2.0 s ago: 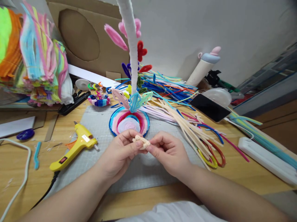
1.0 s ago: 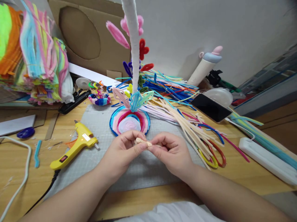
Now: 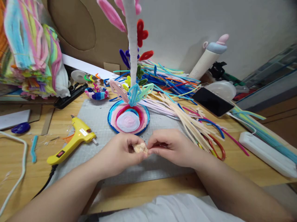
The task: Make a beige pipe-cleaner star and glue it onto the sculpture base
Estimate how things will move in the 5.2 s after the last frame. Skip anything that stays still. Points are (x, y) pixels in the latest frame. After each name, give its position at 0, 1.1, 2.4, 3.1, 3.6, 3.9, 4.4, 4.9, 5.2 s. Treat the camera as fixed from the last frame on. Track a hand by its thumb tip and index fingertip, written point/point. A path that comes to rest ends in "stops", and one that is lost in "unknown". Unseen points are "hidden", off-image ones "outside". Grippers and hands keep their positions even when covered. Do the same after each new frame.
beige pipe-cleaner star: (141, 149) (141, 136) (146, 143) (144, 138) (143, 137) (143, 138) (141, 135) (140, 141) (145, 147)
left hand: (150, 155)/(145, 158) (147, 136)/(143, 138) (147, 140)/(144, 139) (143, 137)/(140, 133) (149, 143)/(146, 135) (148, 140)/(146, 138) (149, 139)/(146, 136) (149, 145)/(147, 146) (152, 153)/(148, 152)
right hand: (148, 152)/(148, 154) (146, 140)/(146, 140) (152, 138)/(154, 140) (149, 140)/(153, 141) (149, 141)/(151, 141) (148, 141)/(150, 142) (148, 139)/(150, 140) (155, 147)/(146, 150) (149, 144)/(152, 145)

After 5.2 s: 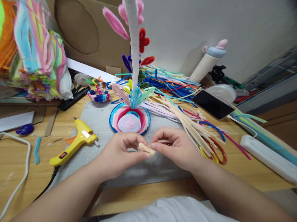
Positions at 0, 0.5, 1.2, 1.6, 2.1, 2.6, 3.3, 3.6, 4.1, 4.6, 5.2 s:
beige pipe-cleaner star: (146, 149) (143, 138) (145, 141) (144, 141) (145, 148) (143, 142) (142, 137) (142, 139) (141, 137) (141, 147) (145, 145)
left hand: (153, 155)/(149, 154) (148, 138)/(146, 140) (149, 140)/(148, 145) (149, 140)/(147, 145) (152, 151)/(148, 152) (152, 148)/(146, 146) (145, 134)/(145, 139) (151, 143)/(147, 139) (148, 139)/(146, 139) (150, 152)/(145, 155) (150, 146)/(146, 148)
right hand: (150, 146)/(153, 147) (154, 142)/(150, 146) (152, 140)/(151, 145) (146, 140)/(148, 145) (152, 154)/(153, 160) (148, 144)/(154, 156) (151, 142)/(145, 143) (152, 143)/(147, 146) (154, 146)/(148, 148) (150, 151)/(150, 152) (149, 145)/(152, 148)

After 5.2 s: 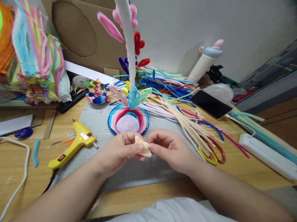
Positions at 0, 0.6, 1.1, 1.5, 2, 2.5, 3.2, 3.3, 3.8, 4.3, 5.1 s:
beige pipe-cleaner star: (142, 146) (142, 142) (143, 146) (142, 142) (142, 142) (139, 138) (143, 149) (146, 152) (140, 144) (143, 152) (140, 147)
left hand: (147, 148)/(144, 149) (149, 146)/(145, 143) (148, 147)/(143, 149) (151, 151)/(145, 146) (147, 145)/(145, 145) (147, 144)/(144, 143) (149, 155)/(144, 157) (150, 157)/(147, 159) (149, 152)/(146, 150) (149, 155)/(149, 158) (149, 158)/(143, 156)
right hand: (147, 147)/(149, 149) (148, 149)/(150, 152) (148, 151)/(152, 160) (150, 146)/(154, 156) (147, 139)/(151, 150) (151, 147)/(146, 150) (147, 150)/(153, 148) (149, 151)/(155, 148) (152, 151)/(147, 149) (151, 155)/(149, 151) (150, 152)/(148, 157)

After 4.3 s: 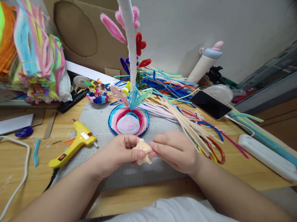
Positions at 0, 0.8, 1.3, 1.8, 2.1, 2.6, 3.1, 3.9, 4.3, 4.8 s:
beige pipe-cleaner star: (143, 151) (140, 147) (141, 140) (143, 139) (142, 139) (144, 138) (146, 144) (149, 143) (149, 144) (149, 148)
left hand: (150, 154)/(149, 157) (150, 157)/(144, 156) (148, 149)/(143, 145) (146, 144)/(145, 146) (147, 145)/(145, 147) (145, 139)/(140, 136) (148, 151)/(142, 144) (145, 150)/(146, 144) (146, 152)/(147, 142) (148, 159)/(149, 153)
right hand: (152, 154)/(150, 150) (150, 151)/(149, 156) (147, 145)/(148, 153) (150, 140)/(151, 151) (149, 140)/(149, 148) (148, 141)/(142, 140) (153, 146)/(139, 146) (156, 141)/(148, 143) (155, 144)/(145, 145) (157, 150)/(145, 151)

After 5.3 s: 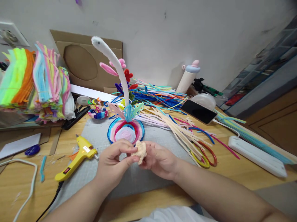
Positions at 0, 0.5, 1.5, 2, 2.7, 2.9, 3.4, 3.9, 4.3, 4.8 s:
beige pipe-cleaner star: (141, 152) (141, 158) (140, 147) (140, 154) (140, 145) (140, 147) (140, 148) (137, 143) stops
left hand: (138, 157)/(138, 153) (142, 165)/(141, 159) (139, 150)/(137, 144) (139, 159)/(138, 154) (137, 147)/(134, 145) (139, 149)/(138, 144) (140, 152)/(137, 150) (135, 143)/(136, 139) (136, 147)/(136, 144) (134, 143)/(131, 148)
right hand: (146, 147)/(138, 151) (147, 156)/(137, 161) (143, 147)/(138, 149) (145, 152)/(139, 155) (141, 151)/(139, 145) (143, 150)/(138, 151) (141, 152)/(138, 151) (141, 142)/(138, 142) stops

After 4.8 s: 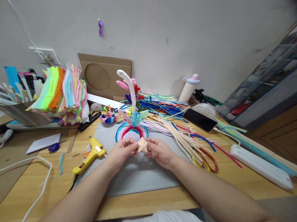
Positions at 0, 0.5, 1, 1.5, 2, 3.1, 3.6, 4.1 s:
beige pipe-cleaner star: (142, 146) (143, 149) (134, 145) (136, 147) (136, 145) (139, 148) stops
bunch of beige pipe cleaners: (179, 136) (179, 136) (177, 132) (179, 131) (173, 132) stops
left hand: (140, 144)/(136, 148) (142, 149)/(138, 154) (135, 139)/(135, 143) (141, 143)/(137, 148) (142, 145)/(138, 146) (142, 149)/(141, 145) (142, 151)/(142, 149) (138, 145)/(137, 145)
right hand: (146, 143)/(143, 144) (145, 148)/(144, 150) (166, 127)/(168, 128) (173, 123)/(175, 122) (170, 106)/(170, 108) (149, 152)/(141, 149) (149, 152)/(141, 149) (146, 153)/(141, 150)

